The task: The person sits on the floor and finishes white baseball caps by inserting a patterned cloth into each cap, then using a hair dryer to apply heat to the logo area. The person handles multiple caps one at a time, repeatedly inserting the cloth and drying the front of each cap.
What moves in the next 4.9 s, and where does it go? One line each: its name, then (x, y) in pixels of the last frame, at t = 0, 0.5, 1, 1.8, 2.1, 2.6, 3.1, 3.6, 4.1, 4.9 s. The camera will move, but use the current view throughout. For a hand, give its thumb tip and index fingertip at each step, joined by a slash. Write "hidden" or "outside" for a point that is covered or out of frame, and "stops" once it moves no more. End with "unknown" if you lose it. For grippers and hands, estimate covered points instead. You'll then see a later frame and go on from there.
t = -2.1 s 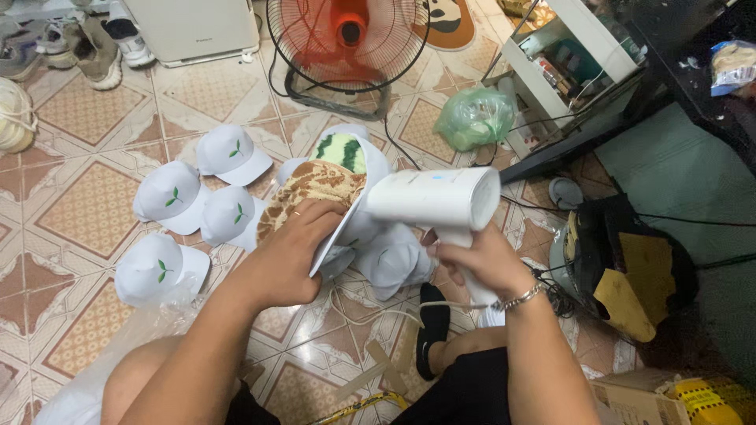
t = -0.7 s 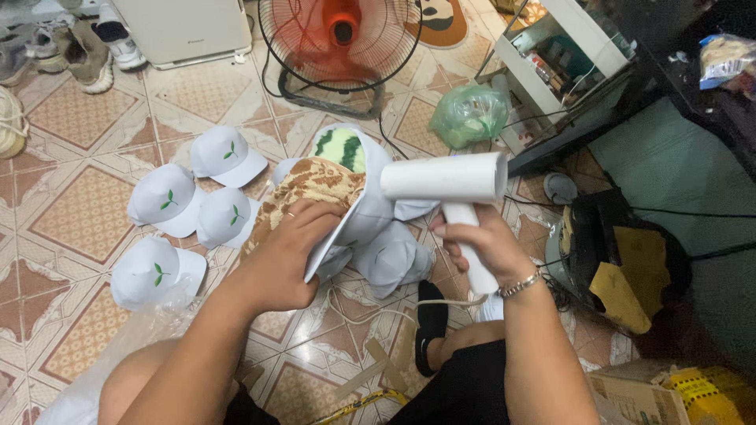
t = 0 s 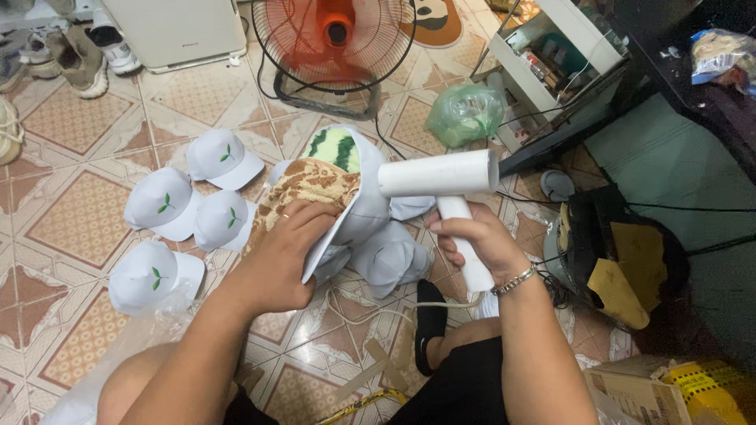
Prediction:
white baseball cap with green sprout logo: (364, 198) (357, 199) (345, 193) (343, 194) (341, 196) (343, 200) (312, 180) (304, 173) (298, 172) (296, 173)
white handheld dryer / steamer: (444, 183) (439, 190) (439, 189) (427, 192) (419, 198) (425, 198) (482, 160) (419, 188) (380, 211) (392, 204)
brown patterned cloth: (305, 191) (309, 192) (302, 184) (312, 307) (302, 197) (302, 197) (332, 278) (216, 293) (341, 281) (302, 296)
left hand: (305, 276)/(336, 224) (307, 273)/(336, 224) (317, 265)/(330, 201) (331, 259)/(332, 202) (337, 259)/(338, 205) (331, 263)/(345, 215) (287, 229)/(295, 190) (296, 231)/(293, 182) (290, 229)/(287, 179) (267, 230)/(275, 180)
right hand: (438, 229)/(430, 229) (435, 233)/(429, 231) (427, 236)/(424, 230) (403, 239)/(406, 228) (406, 246)/(407, 221) (410, 242)/(408, 221) (453, 201)/(451, 199) (396, 233)/(400, 220) (366, 249)/(375, 221) (380, 246)/(385, 229)

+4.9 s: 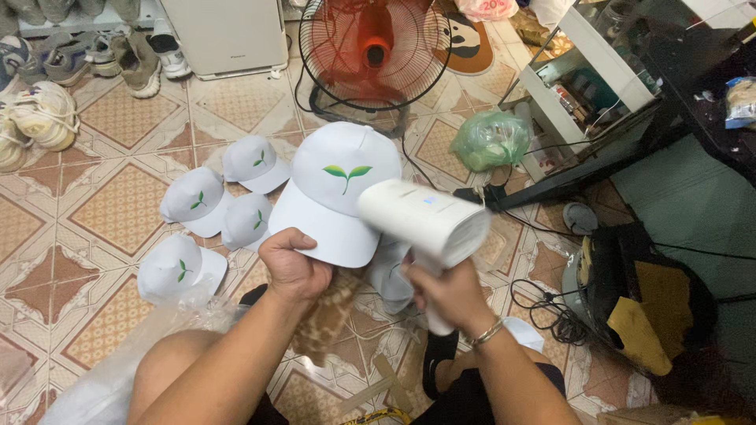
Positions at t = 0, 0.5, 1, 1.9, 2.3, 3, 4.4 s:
white baseball cap with green sprout logo: (338, 189) (333, 188) (370, 211) (378, 197) (367, 184) (338, 176) (335, 174)
white handheld dryer / steamer: (425, 227) (423, 226) (548, 193) (486, 204) (491, 198) (458, 211) (444, 226)
brown patterned cloth: (331, 307) (350, 302) (335, 310) (345, 288) (371, 285) (357, 257) (354, 244)
left hand: (306, 239)/(317, 194) (296, 236)/(310, 192) (283, 200)/(325, 187) (345, 205)/(354, 196) (334, 205)/(341, 191) (327, 207)/(331, 192) (322, 206)/(329, 193)
right hand: (410, 266)/(416, 250) (408, 263)/(413, 247) (497, 210)/(493, 212) (457, 211)/(437, 203) (458, 208)/(452, 210) (425, 255)/(433, 243) (427, 269)/(432, 252)

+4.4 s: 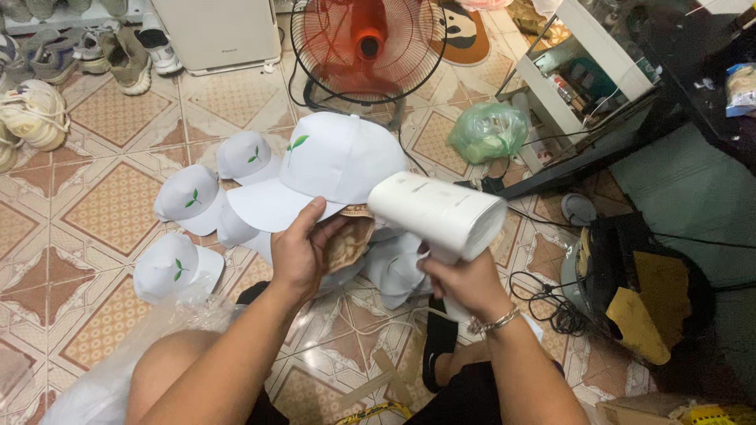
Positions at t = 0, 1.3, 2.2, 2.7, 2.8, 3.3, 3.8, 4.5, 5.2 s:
white baseball cap with green sprout logo: (327, 168) (330, 172) (332, 172) (332, 174) (333, 173) (333, 178) (333, 179) (332, 183) (328, 178)
white handheld dryer / steamer: (438, 220) (444, 215) (438, 231) (447, 223) (463, 209) (449, 225) (453, 220) (447, 223) (433, 234)
brown patterned cloth: (347, 240) (379, 246) (367, 258) (370, 256) (370, 255) (346, 267) (343, 271) (349, 274) (349, 273)
left hand: (314, 202)/(321, 187) (318, 206)/(324, 189) (314, 207)/(323, 191) (320, 214)/(328, 198) (321, 214)/(331, 201) (336, 221)/(340, 213) (335, 222)/(339, 214) (336, 224)/(340, 219) (333, 221)/(336, 211)
right hand: (421, 263)/(427, 247) (422, 265)/(430, 242) (430, 275)/(434, 252) (432, 270)/(435, 255) (433, 262)/(437, 251) (438, 269)/(441, 250) (436, 268)/(440, 252) (438, 270)/(440, 252) (429, 276)/(433, 254)

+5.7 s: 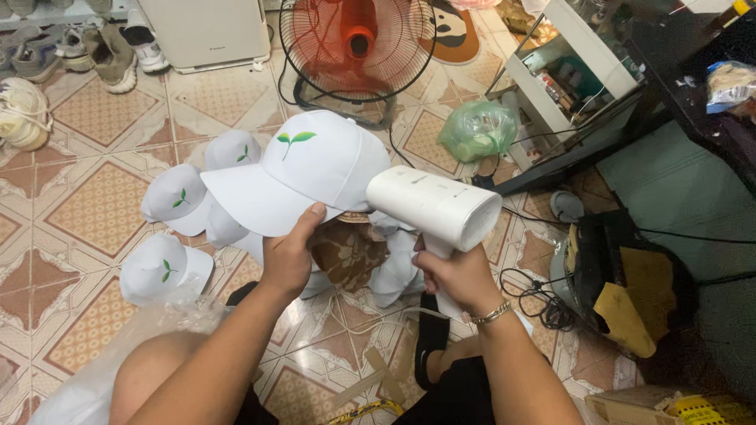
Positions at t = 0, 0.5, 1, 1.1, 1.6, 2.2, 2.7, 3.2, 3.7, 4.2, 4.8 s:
white baseball cap with green sprout logo: (307, 170) (310, 168) (309, 166) (309, 164) (335, 180) (380, 198) (371, 189) (329, 180) (323, 181) (324, 183) (329, 180)
white handheld dryer / steamer: (435, 214) (426, 220) (416, 225) (432, 211) (519, 185) (488, 196) (473, 197) (435, 212) (422, 221) (428, 214) (419, 228)
brown patterned cloth: (348, 251) (343, 254) (356, 254) (355, 249) (347, 269) (332, 291) (367, 301) (354, 301) (338, 259) (350, 273) (362, 276)
left hand: (316, 210)/(321, 200) (309, 205)/(318, 194) (302, 205)/(309, 187) (301, 205)/(307, 186) (268, 191)/(298, 171) (285, 192)/(344, 179) (349, 231)/(350, 194) (333, 222)/(335, 204) (329, 228)/(314, 192) (332, 231)/(324, 198) (333, 231)/(330, 200)
right hand: (409, 267)/(416, 251) (411, 265)/(416, 246) (403, 268)/(409, 249) (404, 261)/(409, 248) (460, 214)/(468, 210) (451, 214)/(438, 204) (429, 214)/(432, 217) (410, 252)/(417, 237) (408, 266)/(411, 242) (412, 263)/(416, 246) (416, 268)/(419, 243)

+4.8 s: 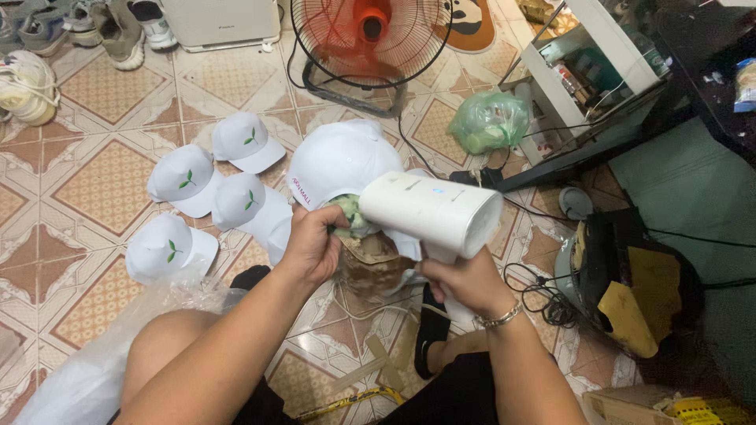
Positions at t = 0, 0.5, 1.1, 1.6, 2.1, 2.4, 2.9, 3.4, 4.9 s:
white baseball cap with green sprout logo: (343, 166) (341, 171) (346, 175) (342, 172) (346, 173) (349, 179) (345, 168) (345, 168) (355, 178)
white handheld dryer / steamer: (432, 218) (444, 204) (480, 193) (456, 204) (437, 222) (452, 212) (450, 205) (453, 203) (503, 189)
brown patterned cloth: (372, 264) (363, 272) (352, 276) (340, 256) (353, 267) (324, 285) (336, 281) (327, 299) (345, 280)
left hand: (344, 219)/(342, 187) (345, 220)/(344, 189) (339, 210)/(346, 194) (344, 219)/(316, 189) (345, 224)/(318, 193) (347, 226)/(321, 193) (351, 220)/(311, 191) (349, 221)/(310, 193) (325, 220)/(337, 189)
right hand: (427, 259)/(431, 233) (430, 256)/(430, 235) (451, 238)/(457, 220) (430, 257)/(434, 236) (438, 268)/(440, 242) (441, 263)/(442, 244) (434, 257)/(438, 243) (432, 257)/(439, 247) (470, 234)/(478, 218)

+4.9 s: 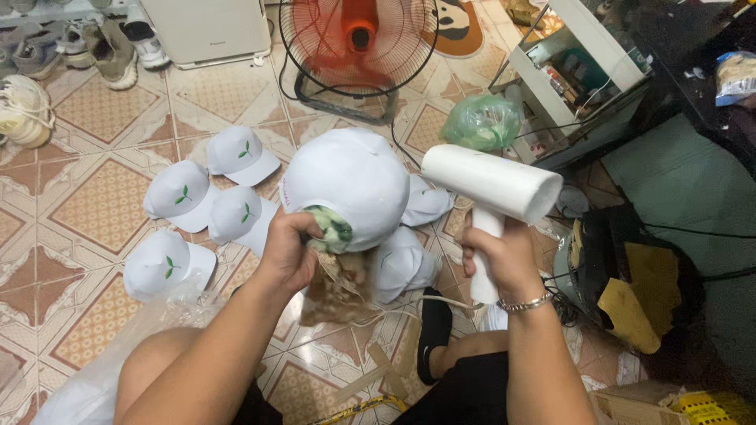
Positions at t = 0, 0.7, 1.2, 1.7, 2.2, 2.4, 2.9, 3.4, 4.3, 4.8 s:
white baseball cap with green sprout logo: (346, 185) (337, 181) (331, 179) (325, 175) (330, 181) (329, 180) (328, 184) (330, 183) (329, 170) (337, 174)
white handheld dryer / steamer: (491, 191) (450, 215) (426, 224) (430, 214) (400, 254) (431, 222) (408, 243) (409, 243) (446, 207) (450, 213)
brown patterned cloth: (339, 287) (332, 294) (366, 284) (369, 275) (320, 312) (337, 305) (317, 270) (342, 287) (348, 256) (357, 283)
left hand: (318, 228)/(329, 197) (300, 223)/(316, 206) (303, 219)/(317, 202) (306, 216)/(324, 200) (314, 210)/(337, 206) (318, 211)/(340, 208) (317, 212)/(337, 205) (320, 211)/(340, 205) (305, 207)/(332, 190) (303, 210)/(334, 191)
right hand: (461, 237)/(468, 221) (435, 265)/(439, 245) (421, 268)/(426, 243) (412, 265)/(419, 235) (410, 281)/(408, 250) (421, 269)/(422, 250) (415, 277)/(416, 251) (417, 278)/(418, 253) (420, 262)/(424, 240) (429, 264)/(433, 245)

